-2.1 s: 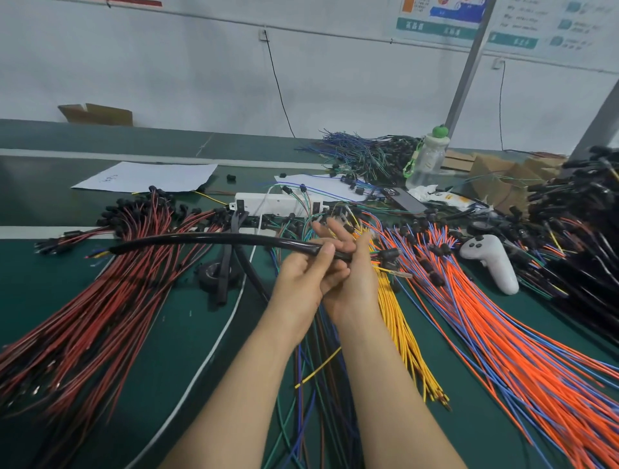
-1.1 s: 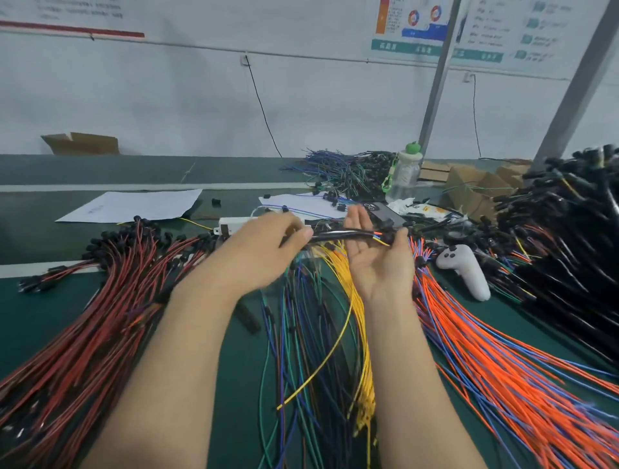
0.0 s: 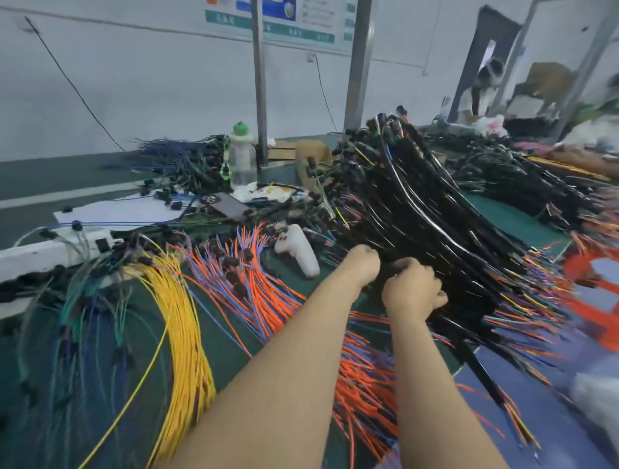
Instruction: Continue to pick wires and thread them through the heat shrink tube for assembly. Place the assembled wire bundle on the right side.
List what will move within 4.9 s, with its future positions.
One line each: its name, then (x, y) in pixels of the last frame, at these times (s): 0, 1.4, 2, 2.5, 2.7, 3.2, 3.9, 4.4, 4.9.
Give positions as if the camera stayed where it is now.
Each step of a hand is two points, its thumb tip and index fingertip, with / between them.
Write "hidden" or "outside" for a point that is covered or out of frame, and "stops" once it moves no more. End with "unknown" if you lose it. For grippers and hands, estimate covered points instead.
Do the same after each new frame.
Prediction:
multicolored wire bundle: hidden outside outside (42, 375) (63, 393) (64, 410) (67, 411) (77, 397) (88, 329)
left hand: (372, 255)/(383, 263) outside outside (25, 315)/(63, 312) (65, 348)/(79, 352) (72, 350)/(74, 359) (67, 348)/(79, 355) (75, 348)/(95, 362) (51, 343)/(66, 382)
right hand: (403, 282)/(395, 266) outside (15, 293)/(8, 313) (49, 313)/(23, 330) (75, 337)/(72, 352) (84, 336)/(84, 326) (72, 332)/(79, 351) (99, 313)/(87, 329) (170, 231)/(157, 245)

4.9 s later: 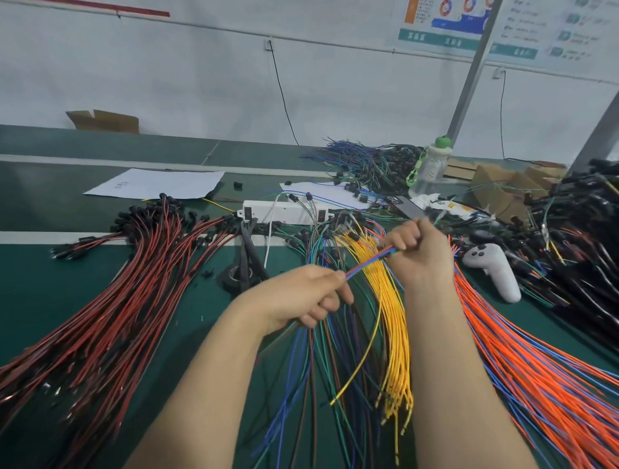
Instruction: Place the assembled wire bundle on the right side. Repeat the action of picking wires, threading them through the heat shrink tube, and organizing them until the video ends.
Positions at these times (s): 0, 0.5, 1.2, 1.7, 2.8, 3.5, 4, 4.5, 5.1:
multicolored wire bundle: (356, 271) (312, 276) (331, 332) (314, 307) (349, 274) (398, 250) (436, 239) (458, 229) (422, 251)
left hand: (345, 271)/(352, 300) (306, 189)/(303, 196) (337, 263)/(345, 260) (304, 223)/(317, 231) (361, 187)/(382, 224) (382, 248)/(399, 283) (373, 314)/(372, 344) (348, 296)/(356, 315) (368, 275)/(369, 304)
right hand: (414, 218)/(415, 225) (365, 242)/(375, 262) (342, 261)/(348, 268) (399, 292)/(407, 289) (386, 181)/(373, 207) (437, 199)/(428, 214) (473, 193)/(467, 207) (495, 195)/(492, 206) (426, 217)/(413, 231)

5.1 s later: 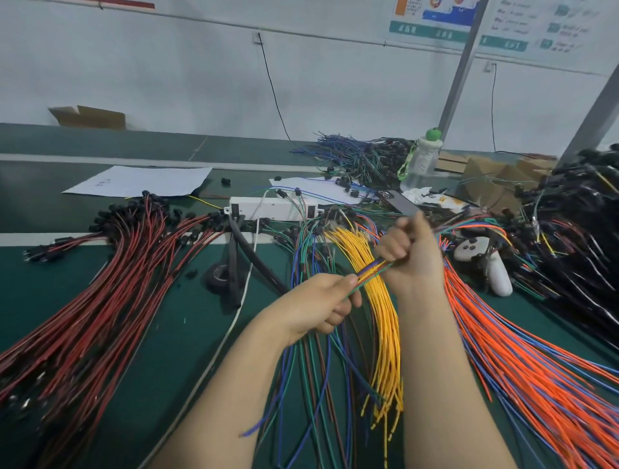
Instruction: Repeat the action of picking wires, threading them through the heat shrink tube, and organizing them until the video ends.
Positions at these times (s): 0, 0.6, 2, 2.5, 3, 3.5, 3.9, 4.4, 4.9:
multicolored wire bundle: (411, 247) (415, 244) (452, 282) (448, 293) (443, 283) (447, 307) stops
left hand: (356, 272)/(358, 302) (333, 269)/(339, 284) (343, 282)/(349, 277) (328, 250)/(346, 251) (337, 260)/(355, 266) (352, 283)/(355, 269) (344, 278)/(353, 281) (357, 292)/(362, 274) (349, 278)/(354, 283)
right hand: (415, 211)/(402, 226) (386, 229)/(368, 252) (426, 252)/(417, 265) (423, 254)/(413, 264) (399, 240)/(381, 257) (403, 257)/(396, 266) (401, 255)/(396, 268) (398, 257)/(394, 267) (386, 263)/(388, 271)

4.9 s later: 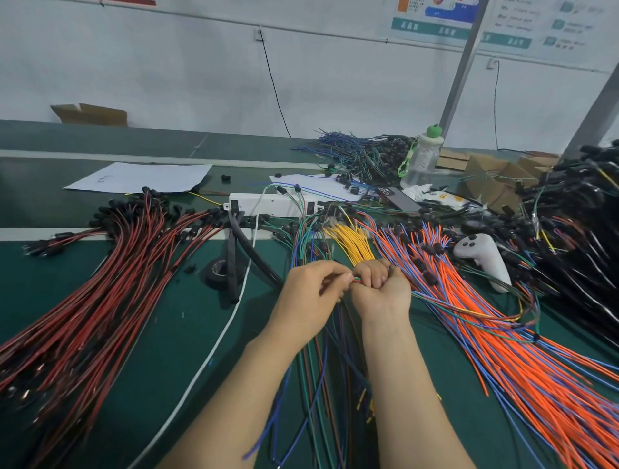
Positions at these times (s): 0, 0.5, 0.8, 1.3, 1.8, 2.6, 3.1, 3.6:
multicolored wire bundle: (445, 306) (449, 303) (447, 291) (444, 288) (423, 284) (439, 301) (441, 310) (439, 309)
left hand: (347, 272)/(352, 278) (349, 271)/(355, 282) (351, 275)/(352, 301) (306, 243)/(335, 251) (302, 244)/(334, 251) (345, 274)/(345, 274) (346, 279)/(351, 278) (347, 282)/(353, 279)
right hand: (384, 259)/(387, 266) (393, 255)/(398, 266) (399, 243)/(393, 257) (396, 241)/(383, 255) (356, 239)/(342, 259) (397, 246)/(384, 258) (383, 263)/(380, 267) (378, 265)/(380, 271)

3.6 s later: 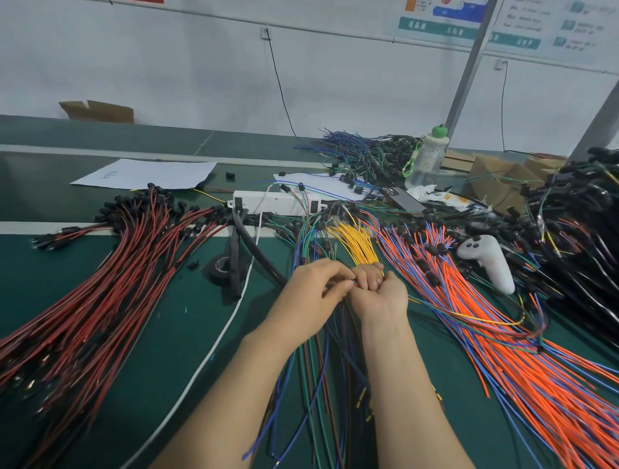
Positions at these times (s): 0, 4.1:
multicolored wire bundle: (441, 309) (374, 247)
black heat shrink tube: (263, 259) (206, 233)
left hand: (349, 281)/(355, 278) (301, 232)/(308, 231)
right hand: (380, 264)/(383, 270) (394, 224)/(396, 228)

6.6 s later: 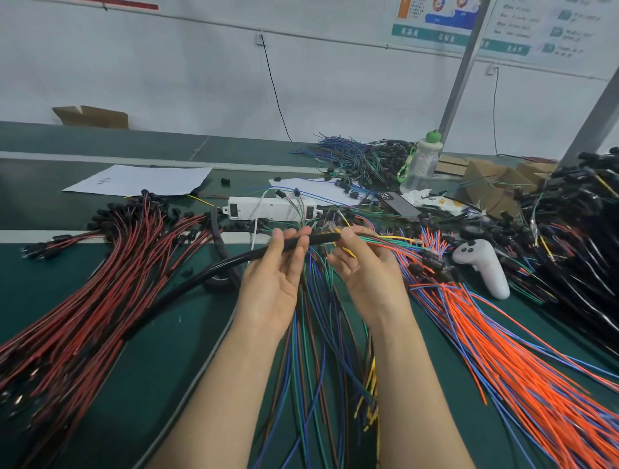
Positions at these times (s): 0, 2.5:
multicolored wire bundle: (368, 240) (593, 45)
left hand: (280, 230)/(296, 233) (605, 18)/(556, 61)
right hand: (342, 229)/(348, 230) outside/(578, 117)

